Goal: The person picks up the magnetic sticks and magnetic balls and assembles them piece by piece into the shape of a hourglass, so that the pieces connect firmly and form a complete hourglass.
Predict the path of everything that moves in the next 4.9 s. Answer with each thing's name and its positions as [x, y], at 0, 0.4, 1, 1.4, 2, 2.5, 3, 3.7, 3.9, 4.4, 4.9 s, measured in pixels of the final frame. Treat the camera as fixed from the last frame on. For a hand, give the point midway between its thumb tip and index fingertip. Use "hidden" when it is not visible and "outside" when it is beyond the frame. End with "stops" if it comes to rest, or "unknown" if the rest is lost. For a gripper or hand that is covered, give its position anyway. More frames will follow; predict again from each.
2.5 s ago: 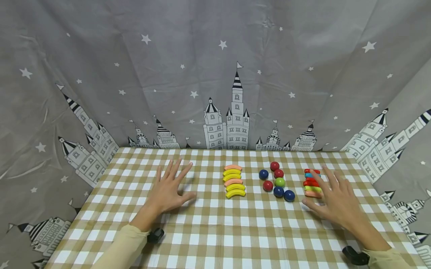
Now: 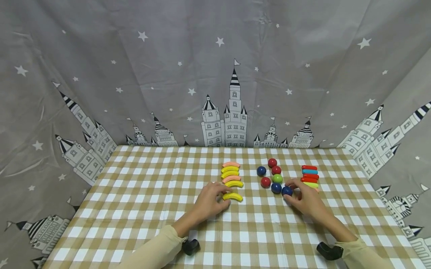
yellow curved magnetic stick: [233, 196] [234, 197] [233, 196] [229, 195] [229, 197] [231, 198] [232, 198] [233, 200] [233, 200] [231, 201] [223, 202]
blue magnetic ball: [287, 192] [287, 192] [288, 192] [278, 194] [252, 199] [247, 200] [245, 198] [246, 199] [246, 199] [244, 200] [236, 200]
right hand: [275, 190] [276, 190] [277, 190] [267, 193] [242, 199] [237, 199] [236, 198] [236, 198] [236, 198] [237, 195] [235, 191]

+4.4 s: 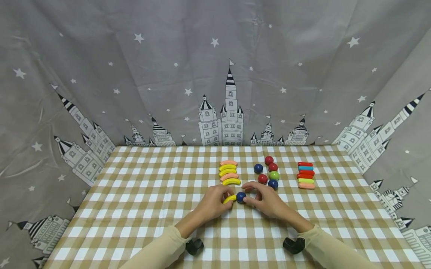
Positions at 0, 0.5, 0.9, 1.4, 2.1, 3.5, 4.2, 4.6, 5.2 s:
yellow curved magnetic stick: [228, 199] [221, 199] [215, 199] [212, 200] [209, 201] [210, 202] [209, 206] stops
blue magnetic ball: [241, 197] [233, 197] [227, 197] [224, 198] stops
yellow curved magnetic stick: [231, 181] [231, 181] [231, 181] [231, 181] [237, 189] [240, 189] [240, 191] [243, 194] [239, 195]
left hand: [225, 198] [217, 198] [211, 199] [208, 199] [205, 200] [215, 196] stops
right hand: [234, 193] [233, 188] [229, 183] [226, 181] [232, 189] [228, 189] [230, 191] [234, 194] [229, 196]

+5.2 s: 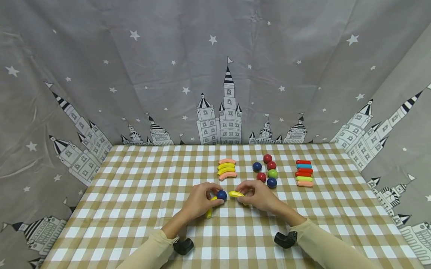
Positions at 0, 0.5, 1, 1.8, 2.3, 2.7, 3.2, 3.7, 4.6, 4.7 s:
yellow curved magnetic stick: [210, 206] [211, 207] [212, 211] [217, 218] [218, 219] [219, 220] [220, 220] [220, 220] [221, 225] [221, 225]
right hand: [228, 195] [226, 195] [226, 192] [226, 191] [233, 187] [249, 185] [261, 186] stops

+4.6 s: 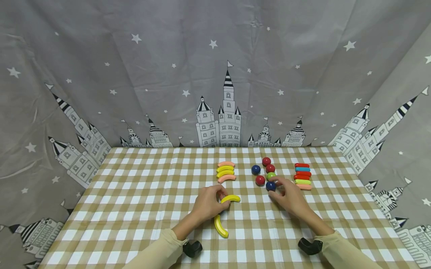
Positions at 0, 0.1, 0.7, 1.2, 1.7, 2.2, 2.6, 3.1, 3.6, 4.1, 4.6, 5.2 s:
yellow curved magnetic stick: [220, 228] [220, 228] [220, 228] [220, 227] [220, 227] [220, 229] [218, 230] [217, 230] [217, 230] [216, 229] [215, 231] [211, 232]
blue magnetic ball: hidden hidden hidden hidden [218, 211] [217, 212] [214, 213] [211, 213] [211, 213] [211, 213] [208, 215] [203, 217]
yellow curved magnetic stick: [230, 198] [231, 197] [231, 197] [231, 197] [228, 195] [226, 195] [223, 195] [219, 195] [219, 195] [219, 195] [214, 197] [209, 197]
blue magnetic ball: [271, 186] [272, 188] [273, 191] [275, 192] [276, 193] [272, 194] [259, 195] [242, 196] [232, 195] [231, 196] [227, 196] [221, 195]
left hand: [220, 199] [220, 199] [223, 198] [227, 197] [225, 194] [222, 195] [217, 196] [214, 196] [213, 196] [215, 194] [211, 196] [206, 197]
right hand: [261, 186] [261, 186] [261, 190] [263, 190] [264, 192] [261, 192] [248, 194] [231, 196] [222, 194] [221, 194] [223, 187] [220, 178]

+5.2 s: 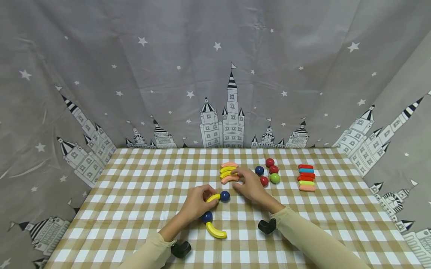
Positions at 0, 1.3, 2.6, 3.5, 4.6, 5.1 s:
yellow curved magnetic stick: [215, 232] [214, 233] [214, 233] [217, 232] [229, 234] [229, 235]
blue magnetic ball: [207, 217] [206, 217] [206, 217] [207, 218] [215, 224] [215, 224]
pink curved magnetic stick: [230, 179] [251, 199] [255, 197] [241, 193] [235, 193] [235, 194]
left hand: [209, 197] [209, 197] [219, 195] stops
right hand: [223, 179] [243, 199] [242, 196] [231, 193] [226, 192] [226, 193]

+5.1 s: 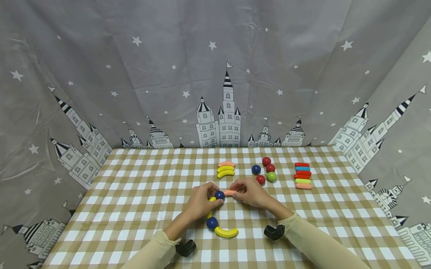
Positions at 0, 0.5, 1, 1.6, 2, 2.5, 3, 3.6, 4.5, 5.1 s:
yellow curved magnetic stick: [210, 204] [210, 204] [210, 204] [209, 206] [209, 206] [209, 206] [209, 206] [209, 206] [209, 206] [204, 216]
pink curved magnetic stick: [232, 193] [232, 193] [233, 194] [233, 194] [233, 194] [233, 194] [233, 194] [233, 194] [232, 195] [221, 193]
left hand: [213, 195] [213, 195] [213, 195] [212, 195] [212, 195] [212, 195] [212, 195] [215, 194] [225, 194] [213, 193]
right hand: [223, 192] [225, 192] [230, 194] [252, 183] [262, 176] [262, 175] [261, 178] [261, 179] [261, 179] [254, 180]

